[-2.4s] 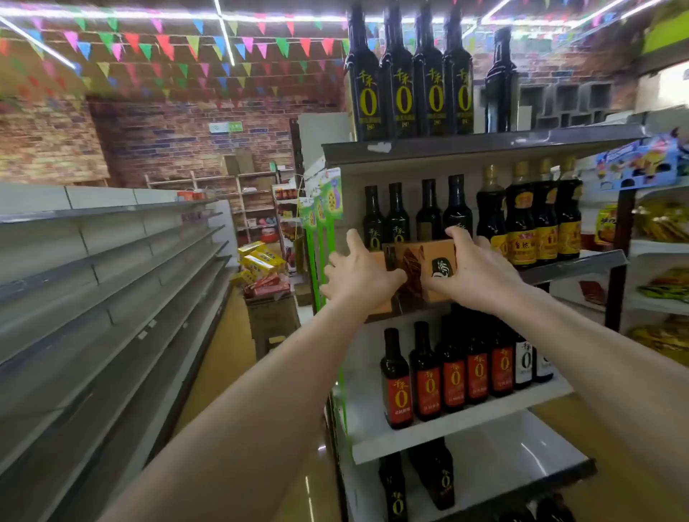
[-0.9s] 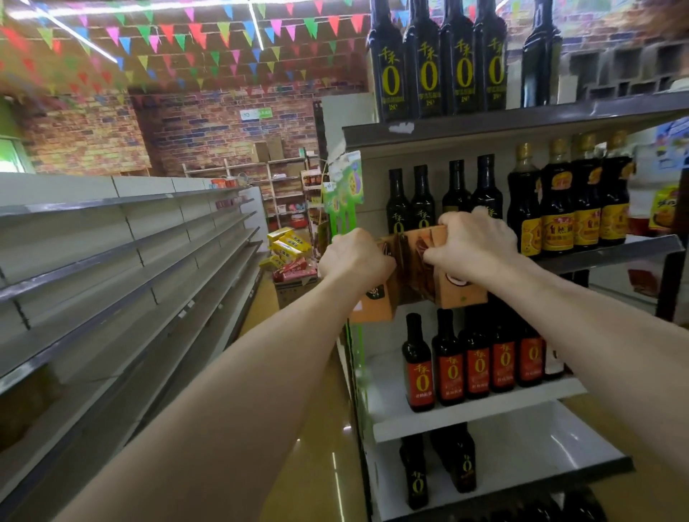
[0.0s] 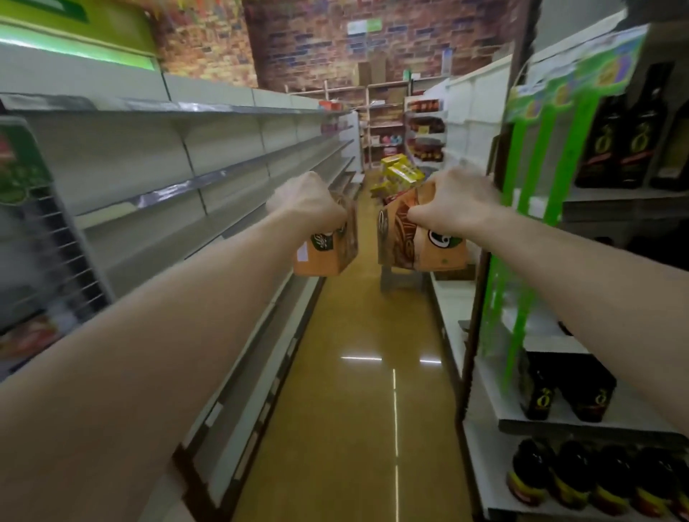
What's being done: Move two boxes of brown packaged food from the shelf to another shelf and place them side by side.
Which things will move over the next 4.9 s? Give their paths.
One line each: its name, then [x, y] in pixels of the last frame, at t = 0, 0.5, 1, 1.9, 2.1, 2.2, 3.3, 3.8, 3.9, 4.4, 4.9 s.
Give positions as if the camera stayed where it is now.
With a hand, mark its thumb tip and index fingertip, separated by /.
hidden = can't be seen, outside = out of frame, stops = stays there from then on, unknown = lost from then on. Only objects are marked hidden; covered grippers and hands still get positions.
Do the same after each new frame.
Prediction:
brown Q cake box: [326, 239] [319, 201] [323, 185] [325, 150] [328, 144] [329, 142] [321, 131] [329, 126] stops
brown Q cake box: [422, 230] [380, 199] [364, 188] [352, 153] [353, 146] [352, 143] [339, 133] [344, 128] [344, 129] [343, 126] [340, 124]
left hand: [344, 210]/[325, 211] [323, 189]/[314, 188] [328, 178]/[322, 177] [328, 146]/[324, 146] [331, 140]/[327, 140] [331, 138]/[327, 139] [323, 128]/[321, 129] [331, 123]/[328, 124] stops
right hand: [405, 209]/[425, 210] [369, 185]/[381, 184] [356, 178]/[365, 175] [346, 146]/[353, 144] [348, 138]/[354, 136] [348, 136]/[353, 133] [336, 128]/[340, 126] [342, 124]/[345, 121] stops

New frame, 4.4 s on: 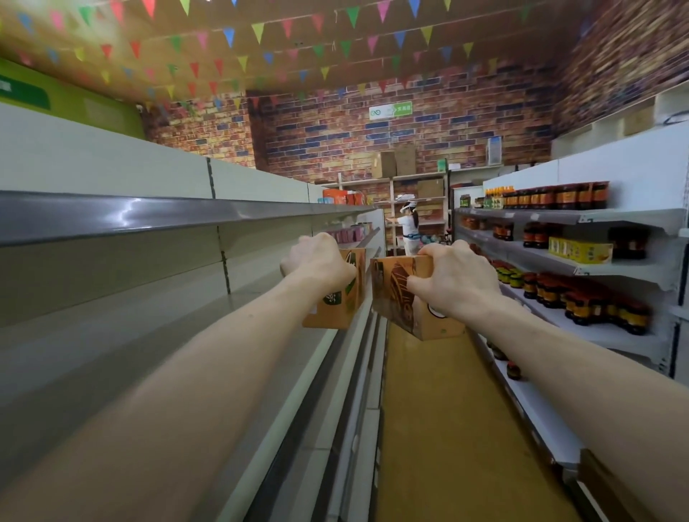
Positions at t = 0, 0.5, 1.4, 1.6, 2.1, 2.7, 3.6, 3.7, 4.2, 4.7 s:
brown Q cake box: [335, 291] [340, 256] [322, 240] [315, 241] [304, 246] [288, 260] [272, 261] [274, 260] [329, 232] [329, 232]
brown Q cake box: [418, 297] [385, 264] [331, 248] [323, 246] [307, 247] [303, 246] [305, 247] [304, 247] [305, 247] [300, 248]
left hand: [348, 265]/[334, 264] [334, 248]/[324, 247] [286, 247]/[271, 234] [279, 248]/[265, 235] [269, 256]/[254, 243] [265, 273]/[242, 261] [241, 276]/[230, 254] [250, 280]/[233, 254] [316, 254]/[294, 240] [298, 247]/[287, 248]
right hand: [405, 271]/[418, 253] [378, 248]/[386, 236] [331, 238]/[329, 227] [325, 236]/[323, 225] [309, 238]/[303, 227] [302, 236]/[295, 229] [297, 238]/[294, 233] [296, 238]/[292, 233] [295, 237]/[291, 234] [298, 227]/[304, 236]

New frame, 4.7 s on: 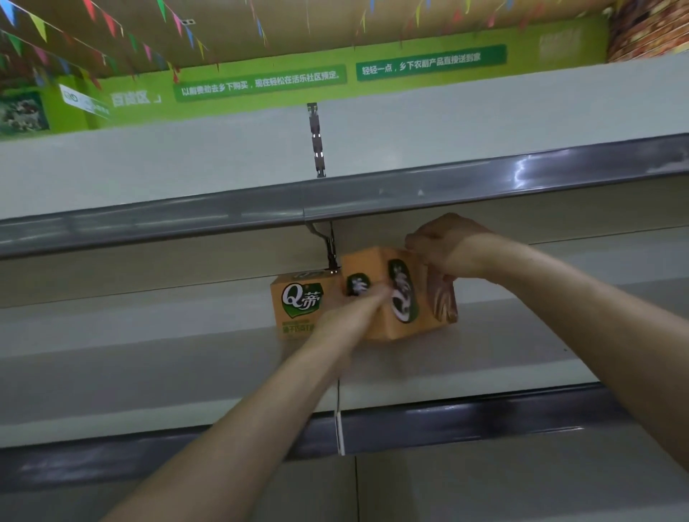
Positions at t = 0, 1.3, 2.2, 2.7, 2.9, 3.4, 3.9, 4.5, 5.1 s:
brown Q cake box: [398, 293] [304, 338] [320, 332] [300, 347] [296, 337] [287, 311] [320, 313] [329, 318] [324, 316]
left hand: [393, 289]/[372, 283] [227, 319]/[254, 337] [276, 314]/[271, 320] [245, 297]/[248, 321] unknown
right hand: [409, 234]/[419, 263] [391, 340]/[362, 279] [362, 313]/[369, 290] [360, 286]/[350, 311] unknown

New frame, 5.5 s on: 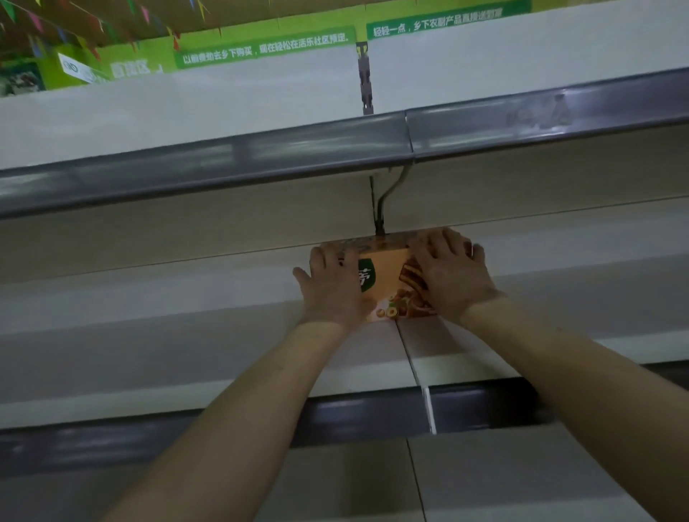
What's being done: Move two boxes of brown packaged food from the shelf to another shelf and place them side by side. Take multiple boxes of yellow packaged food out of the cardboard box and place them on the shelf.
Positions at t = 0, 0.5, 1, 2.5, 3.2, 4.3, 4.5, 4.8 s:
brown Q cake box: [390, 283] [326, 294] stops
left hand: [372, 301]/[349, 247] [283, 321]/[271, 303] outside unknown
right hand: [417, 284]/[415, 236] [325, 341]/[321, 331] outside unknown

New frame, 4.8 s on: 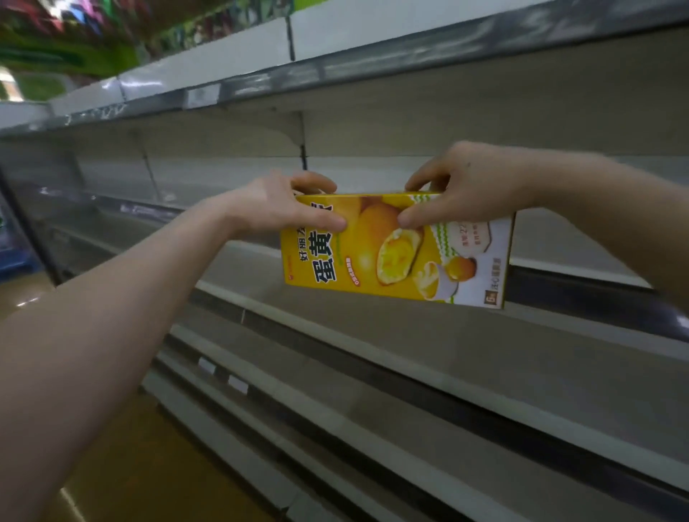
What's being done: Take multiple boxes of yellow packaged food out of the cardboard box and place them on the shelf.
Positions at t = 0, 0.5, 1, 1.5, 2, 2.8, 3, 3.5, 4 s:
yellow custard pie box: [396, 250] [512, 174] [531, 188] [533, 176] [537, 163] [598, 152] [605, 155] [592, 197] [628, 190]
left hand: [350, 229]/[341, 188] [461, 159]/[458, 137] [463, 167]/[476, 146] [451, 174]/[446, 194] [496, 139]/[477, 169] [547, 175]/[541, 188] [520, 173]/[529, 159] [557, 197]/[542, 155] [572, 189]/[575, 160]
right hand: [394, 216]/[400, 190] [561, 145]/[577, 112] [625, 179]/[670, 165] [636, 166]/[642, 168] [625, 145]/[613, 187] [659, 144]/[638, 164] outside [648, 209]/outside [688, 203]/outside

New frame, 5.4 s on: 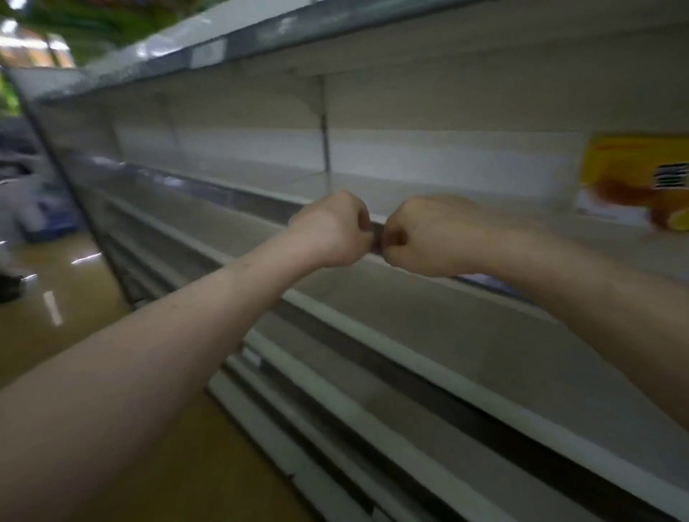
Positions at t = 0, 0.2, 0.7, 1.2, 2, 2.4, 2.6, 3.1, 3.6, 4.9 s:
yellow custard pie box: hidden hidden hidden outside outside outside outside outside outside [686, 230]
left hand: [378, 235]/[370, 227] [259, 286]/[255, 276] outside outside outside outside outside outside outside [521, 167]/[530, 192]
right hand: [382, 244]/[387, 247] [260, 301]/[265, 301] outside outside outside outside outside outside outside/[31, 266] outside

